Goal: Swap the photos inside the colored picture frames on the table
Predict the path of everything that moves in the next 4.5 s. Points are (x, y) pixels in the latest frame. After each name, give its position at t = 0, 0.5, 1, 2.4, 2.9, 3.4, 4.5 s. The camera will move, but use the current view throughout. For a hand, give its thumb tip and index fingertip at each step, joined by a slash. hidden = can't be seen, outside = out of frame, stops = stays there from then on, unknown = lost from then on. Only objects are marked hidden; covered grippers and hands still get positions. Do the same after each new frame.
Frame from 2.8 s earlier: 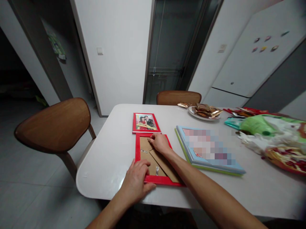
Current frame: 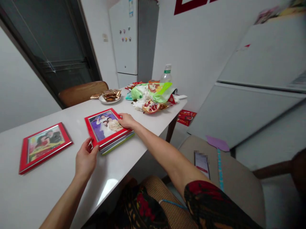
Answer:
red picture frame: (45, 146) (45, 146) (51, 160) (42, 194) (50, 190) (50, 191) (55, 187)
brown backing board with stand: hidden hidden hidden (28, 200) (40, 194) (40, 194) (49, 189)
photo of couple in red dress and dark suit: (45, 144) (45, 144) (52, 158) hidden hidden hidden hidden
left hand: (99, 142)/(94, 136) (82, 145)/(73, 137) (63, 181)/(57, 173) outside outside/(27, 220) outside outside
right hand: (119, 121)/(117, 116) (109, 122)/(108, 115) (73, 168)/(70, 159) (54, 204)/(49, 194) (57, 203)/(49, 202) (39, 200)/(37, 199) (72, 168)/(67, 170)

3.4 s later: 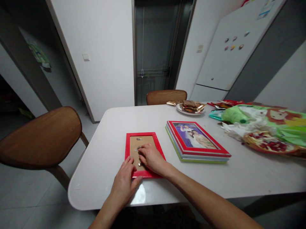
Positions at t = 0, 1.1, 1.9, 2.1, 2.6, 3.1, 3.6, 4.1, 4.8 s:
brown backing board with stand: (144, 153) (146, 153) (146, 152) (141, 146) (112, 155) (109, 161) (104, 161) stops
photo of couple in red dress and dark suit: hidden hidden hidden hidden (145, 153) (149, 153) (132, 139) (123, 156) (123, 155)
left hand: (140, 176)/(138, 174) (140, 178)/(138, 174) (140, 175)/(136, 161) (132, 157)/(127, 149) (104, 161)/(103, 159) (101, 159)/(96, 151) (131, 154)/(132, 141) (111, 166)/(110, 162) (128, 174)/(128, 158)
right hand: (140, 155)/(137, 154) (157, 149)/(152, 148) (149, 158)/(147, 150) (148, 155)/(146, 147) (157, 152)/(158, 144) (164, 148)/(163, 136) (160, 147)/(162, 135) (163, 151)/(162, 145) (134, 151)/(134, 140)

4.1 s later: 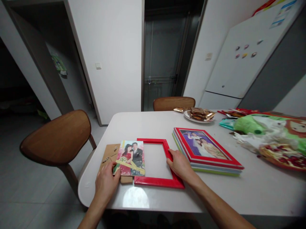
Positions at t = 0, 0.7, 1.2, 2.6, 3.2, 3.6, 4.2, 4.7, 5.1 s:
brown backing board with stand: (113, 162) (113, 162) (113, 162) (113, 162) (114, 161) (125, 153) (153, 157) stops
photo of couple in red dress and dark suit: (130, 158) (130, 158) (143, 149) (154, 159) (156, 158) (156, 158) hidden hidden hidden
left hand: (118, 168)/(118, 164) (134, 177)/(134, 160) (135, 153)/(133, 146) (146, 175)/(148, 172) (110, 182)/(108, 169) (125, 173)/(122, 158) (150, 172)/(151, 167) (155, 185)/(150, 173) (154, 183)/(150, 171)
right hand: (169, 157)/(168, 151) (141, 155)/(141, 144) (152, 149)/(149, 144) (161, 153)/(164, 146) (114, 177)/(117, 162) (136, 164)/(132, 151) (163, 168)/(158, 162) (163, 161)/(159, 158) (162, 154)/(163, 157)

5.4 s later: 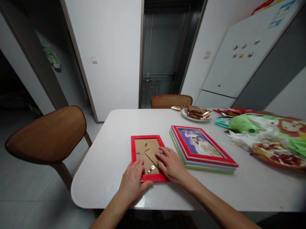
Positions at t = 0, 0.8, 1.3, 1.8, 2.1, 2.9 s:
red picture frame: (151, 157) (151, 157) (150, 157) (152, 156) (152, 156) (187, 139)
left hand: (151, 182)/(147, 169) (150, 182)/(147, 165) (151, 182)/(147, 169) (149, 183)/(146, 164) (149, 183)/(147, 173) (170, 164)/(167, 162)
right hand: (158, 160)/(155, 156) (142, 155)/(139, 153) (139, 153)/(139, 155) (142, 142)/(144, 143) (144, 135)/(146, 135) (173, 143)/(164, 141)

